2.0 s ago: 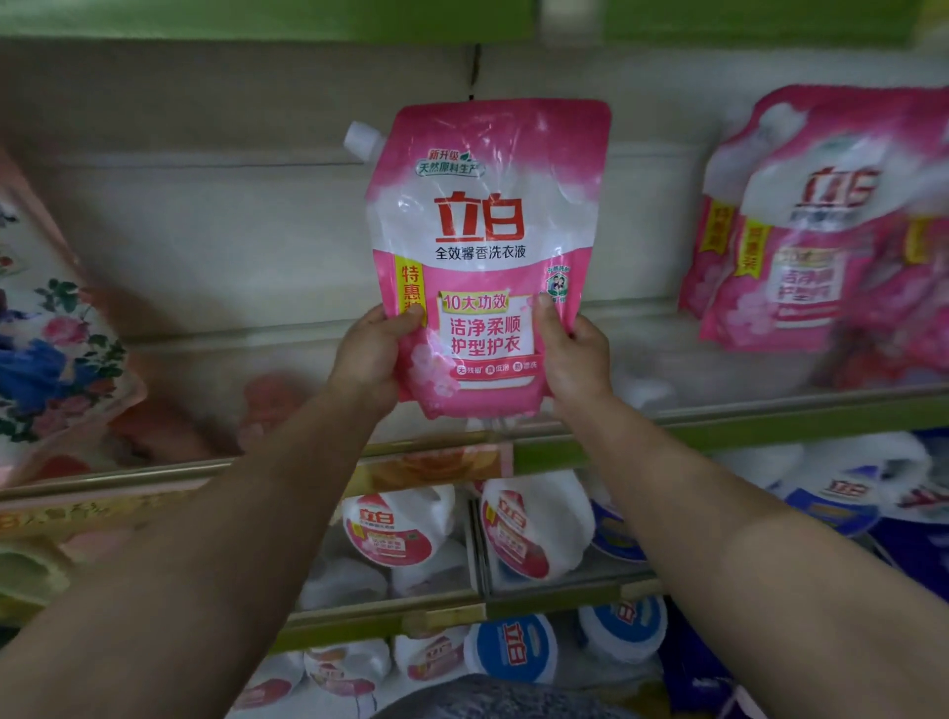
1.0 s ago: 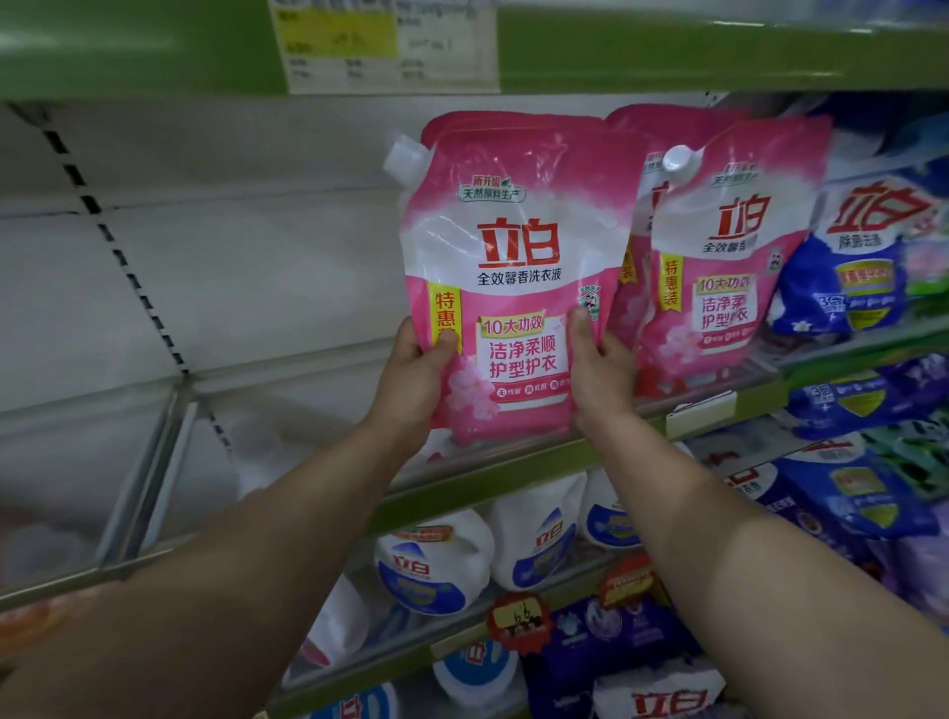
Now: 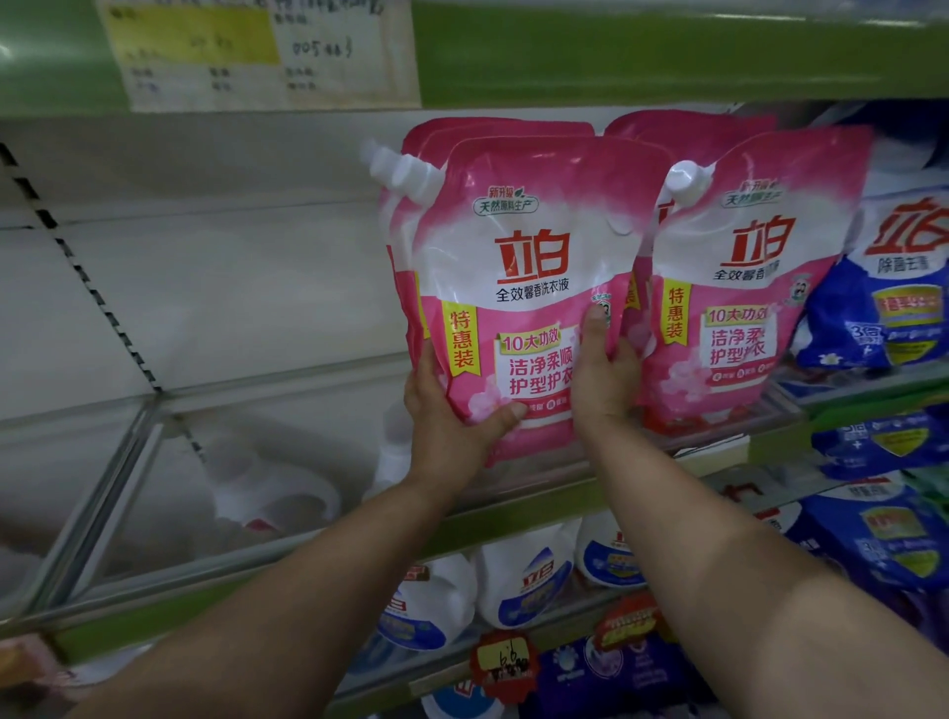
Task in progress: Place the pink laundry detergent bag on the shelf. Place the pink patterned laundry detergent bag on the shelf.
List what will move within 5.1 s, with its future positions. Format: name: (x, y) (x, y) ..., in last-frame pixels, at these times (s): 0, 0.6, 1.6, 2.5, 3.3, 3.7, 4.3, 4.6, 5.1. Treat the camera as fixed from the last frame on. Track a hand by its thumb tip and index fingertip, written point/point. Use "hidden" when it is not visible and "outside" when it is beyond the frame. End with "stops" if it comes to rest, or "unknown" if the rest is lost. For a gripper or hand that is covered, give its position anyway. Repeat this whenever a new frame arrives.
bright pink detergent pouch: (526, 293) (533, 303) (532, 303) (520, 319) stops
left hand: (522, 401)/(447, 341) (441, 368)/(451, 364) (500, 428)/(462, 373) (464, 417)/(427, 389) (30, 495)/(31, 501) outside outside outside outside
right hand: (595, 305)/(576, 323) (587, 333)/(582, 345) (591, 338)/(590, 349) (534, 383)/(542, 384) (76, 488)/(73, 481) outside outside outside outside

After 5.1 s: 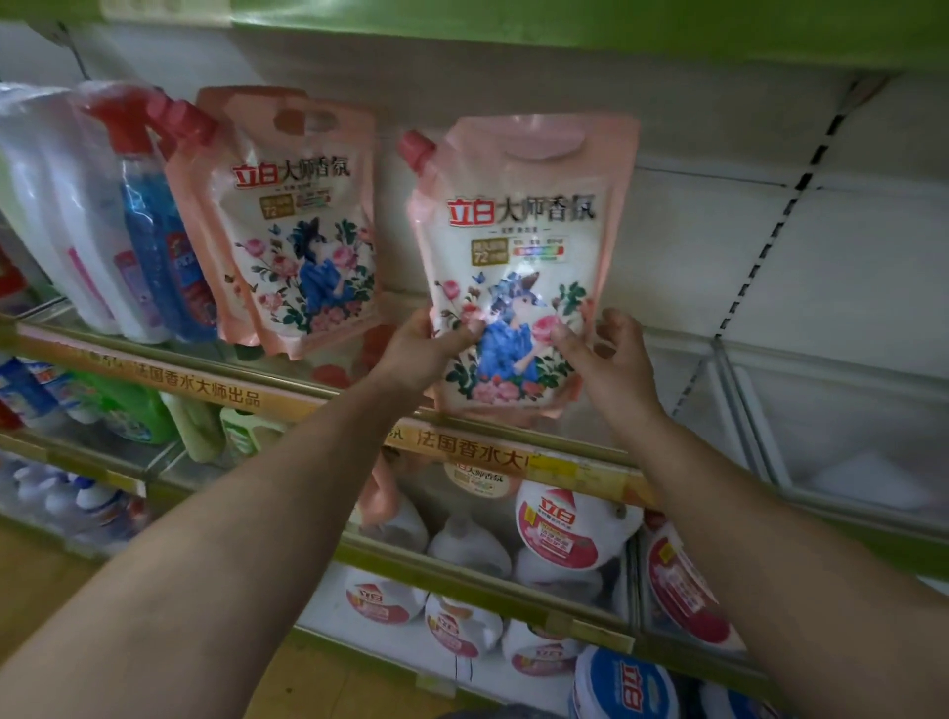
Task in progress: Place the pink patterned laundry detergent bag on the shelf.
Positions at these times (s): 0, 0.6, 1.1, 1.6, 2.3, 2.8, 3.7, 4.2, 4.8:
pale pink floral detergent pouch: (516, 264) (621, 279) (831, 286) outside outside outside outside (825, 358) (825, 358)
left hand: (479, 327)/(472, 314) (574, 374)/(542, 330) (755, 391)/(710, 339) (905, 381)/(855, 333) (889, 408)/(828, 317) (881, 383)/(812, 329) (863, 377)/(800, 344) (811, 366)/(754, 342) (571, 345)/(535, 332)
right hand: (553, 323)/(591, 312) (626, 329)/(639, 337) (829, 330)/(841, 334) outside (923, 391)/(917, 362) (917, 361)/outside (922, 377)/outside (854, 374)/(872, 369) (614, 365)/(632, 349)

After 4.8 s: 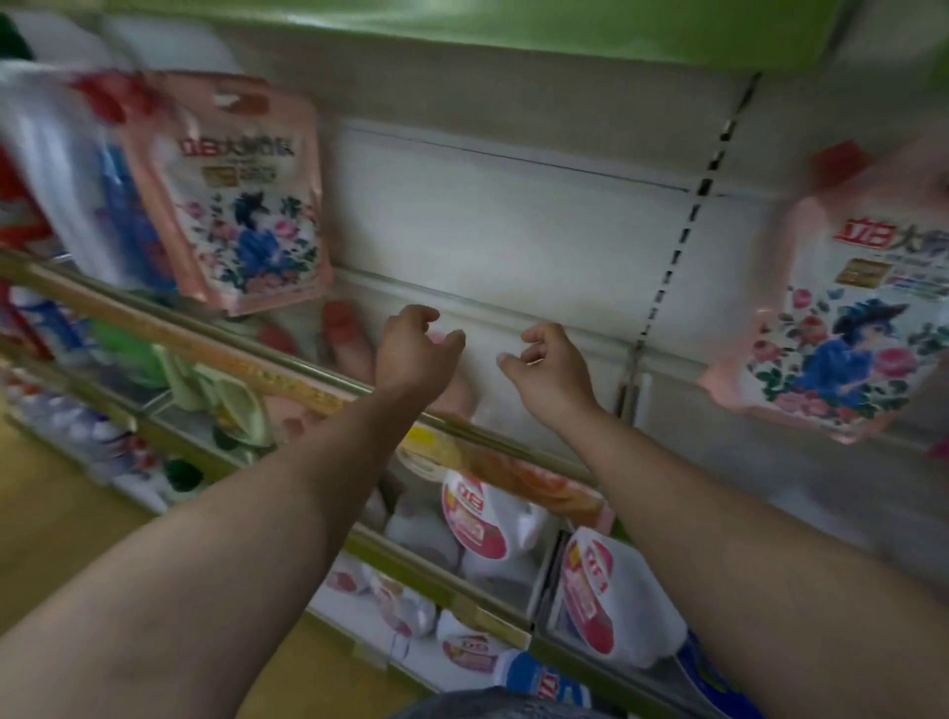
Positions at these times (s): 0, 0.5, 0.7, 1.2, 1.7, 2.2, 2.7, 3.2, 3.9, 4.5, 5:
pale pink floral detergent pouch: (245, 200) (232, 191) (239, 187) (254, 197) (257, 201) (434, 252) (512, 264) (566, 277) (852, 328) (897, 332) (899, 330)
left hand: (456, 325)/(432, 311) (282, 283)/(231, 266) (248, 262)/(185, 258) (255, 246)/(224, 242) (249, 257)/(249, 255) (388, 288)/(386, 295) (454, 295)/(456, 288) (515, 361)/(501, 315) (768, 418)/(726, 355) (821, 421)/(761, 357) (820, 448)/(761, 369)
right hand: (498, 350)/(520, 337) (399, 332)/(425, 314) (400, 330)/(427, 312) (424, 336)/(452, 323) (413, 336)/(445, 322) (468, 297)/(523, 298) (498, 330)/(523, 324) (559, 333)/(576, 335) (836, 388)/(857, 387) (916, 373)/(904, 373) (920, 387)/(898, 380)

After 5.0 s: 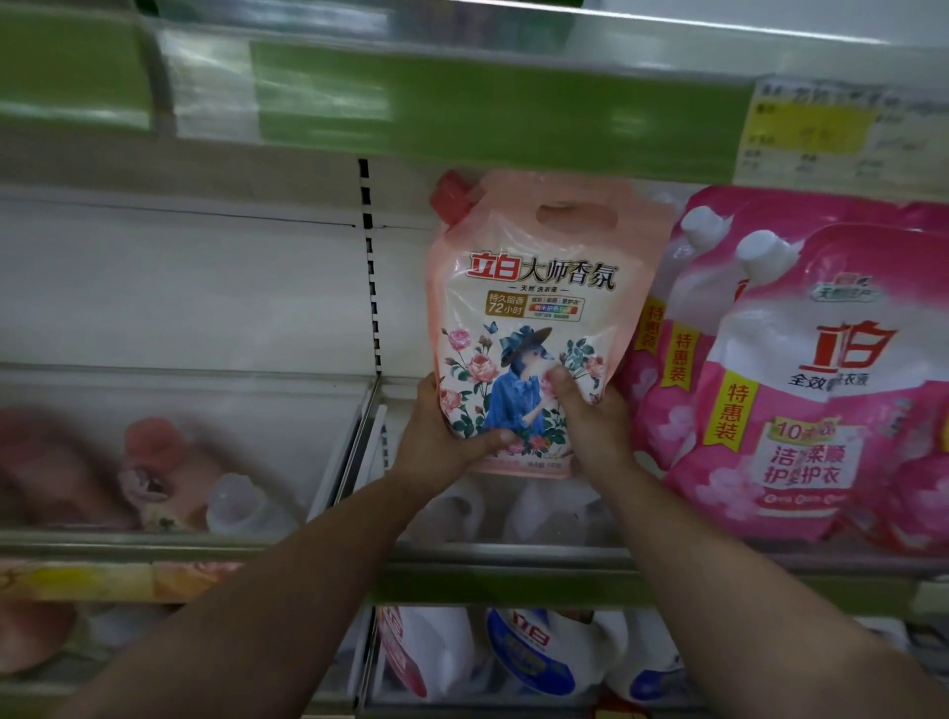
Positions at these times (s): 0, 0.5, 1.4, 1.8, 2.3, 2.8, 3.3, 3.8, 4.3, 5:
pale pink floral detergent pouch: outside outside outside outside outside outside outside outside outside (121, 312)
left hand: (510, 438)/(458, 379) (509, 433)/(458, 382) (477, 431)/(431, 407) (379, 429)/(338, 400) (157, 448)/(125, 414) outside outside outside outside outside
right hand: (552, 369)/(553, 362) (550, 390)/(568, 368) (508, 403)/(537, 397) (390, 423)/(394, 438) (161, 443)/(164, 450) outside outside outside outside (62, 375)/(154, 369)

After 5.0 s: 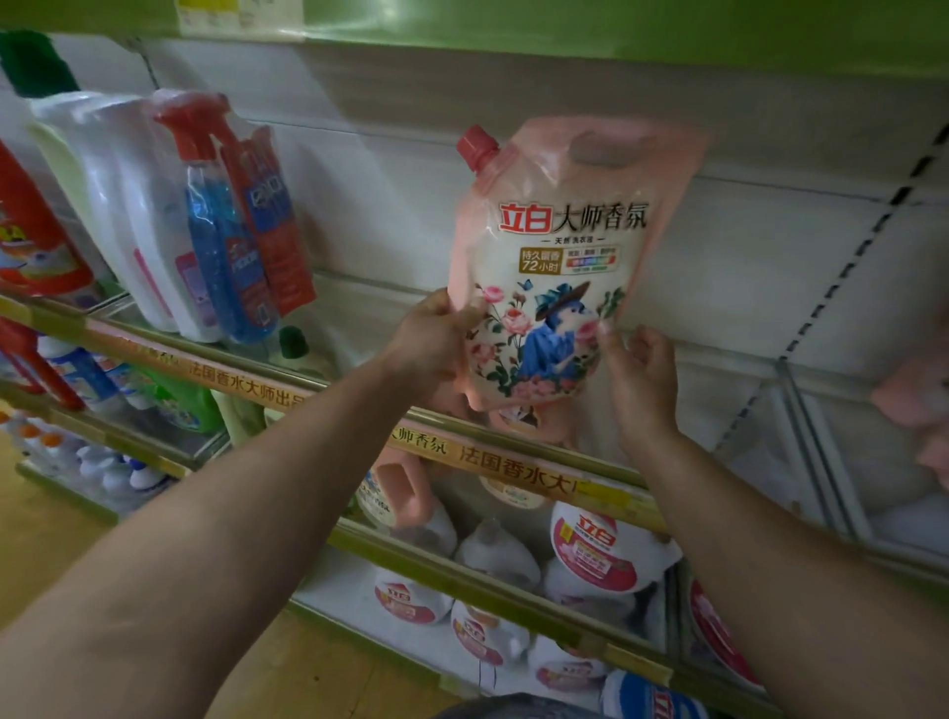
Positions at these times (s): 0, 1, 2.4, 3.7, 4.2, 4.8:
pale pink floral detergent pouch: (556, 264) (603, 289) outside outside outside outside
left hand: (481, 300)/(485, 307) (538, 391)/(501, 344) outside/(890, 421) outside outside outside
right hand: (602, 322)/(632, 324) (614, 349)/(614, 368) outside outside outside outside

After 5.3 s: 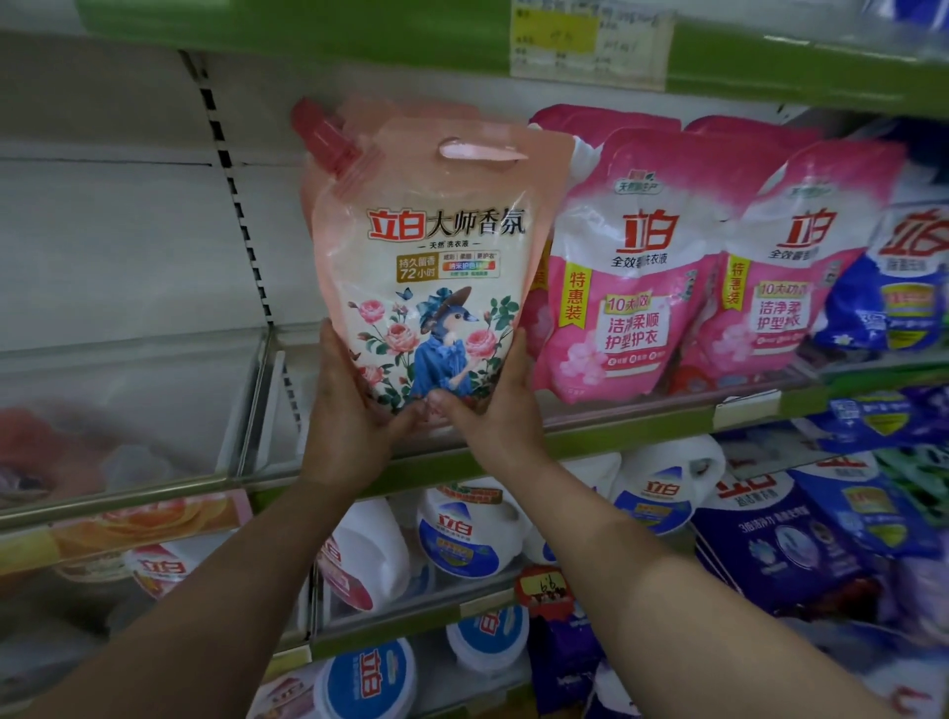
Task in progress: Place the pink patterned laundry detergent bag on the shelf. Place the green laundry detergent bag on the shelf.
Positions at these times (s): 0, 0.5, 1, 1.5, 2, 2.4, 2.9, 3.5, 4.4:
pale pink floral detergent pouch: (437, 270) (444, 270) (446, 281) (448, 280) (443, 281) (440, 277) (448, 267) (443, 307) (443, 307)
left hand: (431, 396)/(357, 311) (424, 403)/(341, 321) (397, 407)/(344, 335) (400, 409)/(343, 333) (409, 414)/(357, 338) (403, 417)/(365, 363) (439, 383)/(399, 357) (471, 95)/(461, 54) outside
right hand: (431, 391)/(512, 322) (429, 389)/(506, 338) (440, 410)/(488, 351) (460, 403)/(490, 355) (466, 403)/(488, 353) (468, 413)/(490, 350) (467, 375)/(477, 358) (459, 137)/(430, 103) outside

